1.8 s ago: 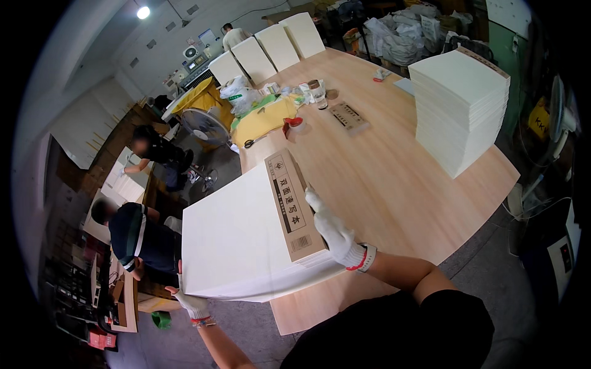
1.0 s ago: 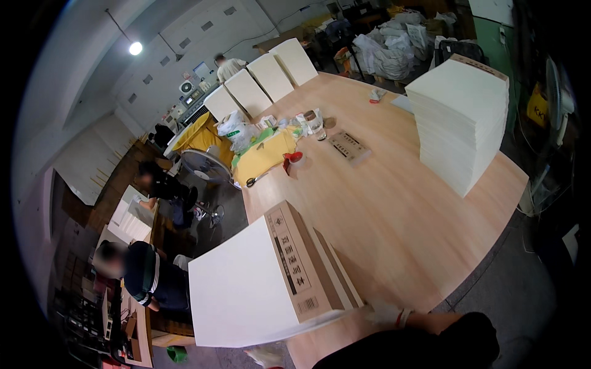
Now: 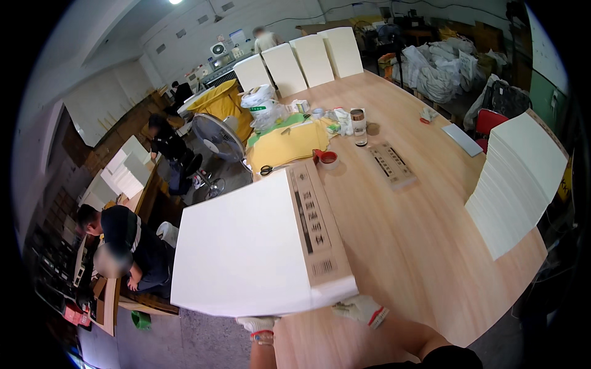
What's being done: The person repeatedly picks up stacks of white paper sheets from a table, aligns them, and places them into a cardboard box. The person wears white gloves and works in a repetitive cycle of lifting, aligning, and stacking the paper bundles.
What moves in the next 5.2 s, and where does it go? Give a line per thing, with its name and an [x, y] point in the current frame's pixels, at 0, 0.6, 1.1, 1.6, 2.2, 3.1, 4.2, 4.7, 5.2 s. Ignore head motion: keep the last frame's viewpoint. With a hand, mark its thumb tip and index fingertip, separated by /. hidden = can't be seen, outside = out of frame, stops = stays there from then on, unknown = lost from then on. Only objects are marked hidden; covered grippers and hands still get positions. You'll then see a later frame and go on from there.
tall stack of sketch pads with alternating brown spines: [259, 249] [262, 209] [281, 204] [266, 211] stops
yellow paper sheet: [288, 145] [288, 145] [288, 145] [288, 145] [288, 145] [283, 145] [284, 134] [274, 72] [391, 296]
left hand: [235, 307]/[249, 292] [234, 273]/[250, 263] outside outside [199, 259]/[202, 258] [278, 183]/[279, 177] [271, 136]/[277, 138] [239, 48]/[244, 37] outside
right hand: [343, 303]/[336, 301] [334, 253]/[329, 252] [347, 250]/[345, 247] [342, 314]/[343, 309] [341, 306]/[343, 301] [286, 346]/[289, 344] [258, 326]/[260, 327] [252, 329]/[257, 331] [238, 364]/[244, 367]

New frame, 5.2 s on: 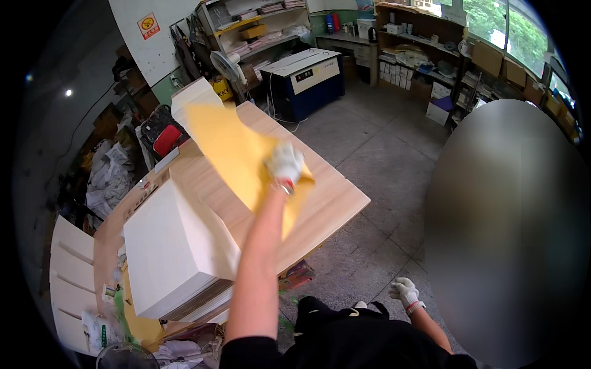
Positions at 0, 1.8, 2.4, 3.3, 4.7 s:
yellow paper sheet: [245, 161] [280, 204] stops
left hand: [294, 150]/[289, 152] [354, 172]/[350, 167] [257, 105]/[252, 100] [203, 92]/[198, 94] [202, 86]/[200, 92]
right hand: [395, 284]/[395, 280] [397, 150]/[396, 151] [354, 148]/[354, 149] [288, 128]/[289, 130] [291, 134]/[293, 136]

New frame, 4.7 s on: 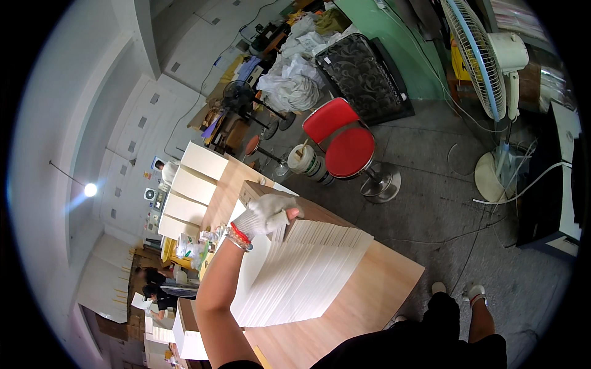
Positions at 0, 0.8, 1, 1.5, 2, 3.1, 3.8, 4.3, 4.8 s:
bundle of white sketch pads with brown label: [256, 254] [261, 253] [259, 252] [252, 249] [252, 257] [306, 346] [329, 350] [324, 363] [326, 362]
left hand: [295, 211]/[293, 213] [317, 215]/[294, 219] [314, 214]/[292, 218] [324, 209]/[307, 199] [220, 269]/[219, 253] outside/[278, 368] outside outside outside
right hand: [467, 283]/[465, 286] [453, 272]/[451, 270] [442, 254]/[439, 250] [281, 182]/[281, 189] [272, 198]/[278, 203] [362, 332]/[353, 320] [369, 331]/[358, 319] [370, 324]/[359, 309] [366, 324]/[356, 308]

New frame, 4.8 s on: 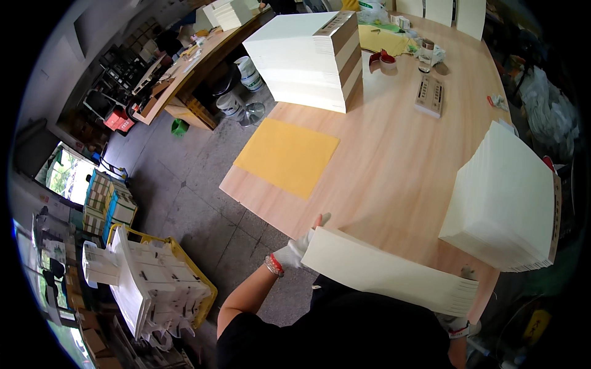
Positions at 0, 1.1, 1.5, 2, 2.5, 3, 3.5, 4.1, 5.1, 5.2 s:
bundle of white sketch pads with brown label: [390, 272] [389, 247] [303, 167] [276, 142] [284, 147] [288, 154] [287, 153] [298, 147] stops
left hand: [324, 261]/[322, 215] [318, 242]/[327, 217] [252, 147]/[262, 143] [241, 126]/[253, 127] [254, 133]/[265, 132] [259, 140]/[268, 142] [257, 137]/[267, 139] [251, 133]/[257, 132] [443, 167]/[459, 158] [491, 181]/[502, 175]
right hand: [440, 295]/[453, 277] [424, 294]/[438, 270] [369, 195]/[372, 190] [315, 147]/[327, 149] [322, 154]/[336, 158] [325, 159]/[341, 164] [325, 160]/[340, 165] [346, 175]/[358, 178] [451, 279]/[447, 278] [455, 276]/[449, 276]

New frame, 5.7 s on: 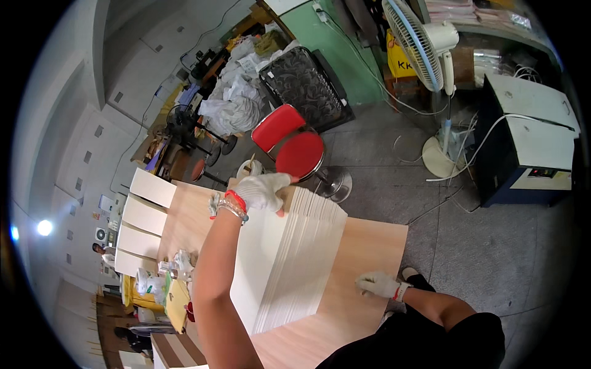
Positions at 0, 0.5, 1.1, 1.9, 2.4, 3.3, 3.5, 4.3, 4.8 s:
bundle of white sketch pads with brown label: [259, 249] [253, 255] [248, 254] [250, 253] [249, 250] [256, 255] [254, 253] [243, 270] [208, 301]
left hand: [278, 211]/[287, 186] [279, 220]/[289, 191] [273, 228]/[286, 199] [274, 226]/[284, 187] [275, 227]/[292, 206] [272, 226]/[296, 187] [266, 223]/[295, 187] [239, 249]/[253, 200] [179, 326]/[137, 297]
right hand: [359, 282]/[358, 286] [359, 292]/[355, 294] [358, 295]/[354, 298] [352, 224]/[345, 219] [356, 233]/[350, 231] [313, 229]/[300, 208] [314, 223]/[297, 207] [273, 287]/[273, 244] [229, 329]/[229, 291]

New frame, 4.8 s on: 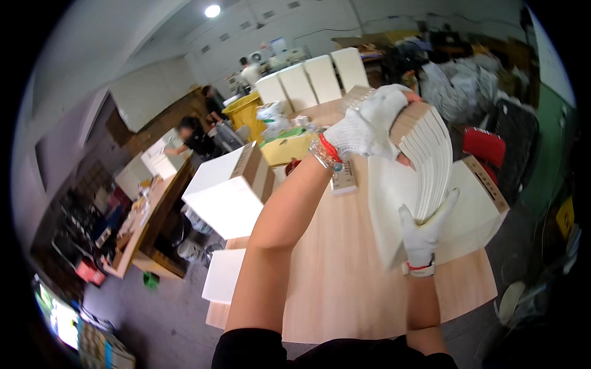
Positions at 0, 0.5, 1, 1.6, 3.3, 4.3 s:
bundle of white sketch pads with brown label: [406, 175] [354, 289] [353, 314] [373, 308] [281, 277] [250, 263]
left hand: [407, 161]/[415, 104] [305, 272]/[293, 257] [318, 335]/[302, 305] [310, 336]/[296, 306] [231, 270]/[239, 265] [221, 255]/[229, 256]
right hand: [406, 209]/[454, 189] [353, 288]/[341, 238] [416, 326]/[406, 286] [448, 302]/[448, 281] [358, 265]/[351, 260] [280, 243]/[281, 252]

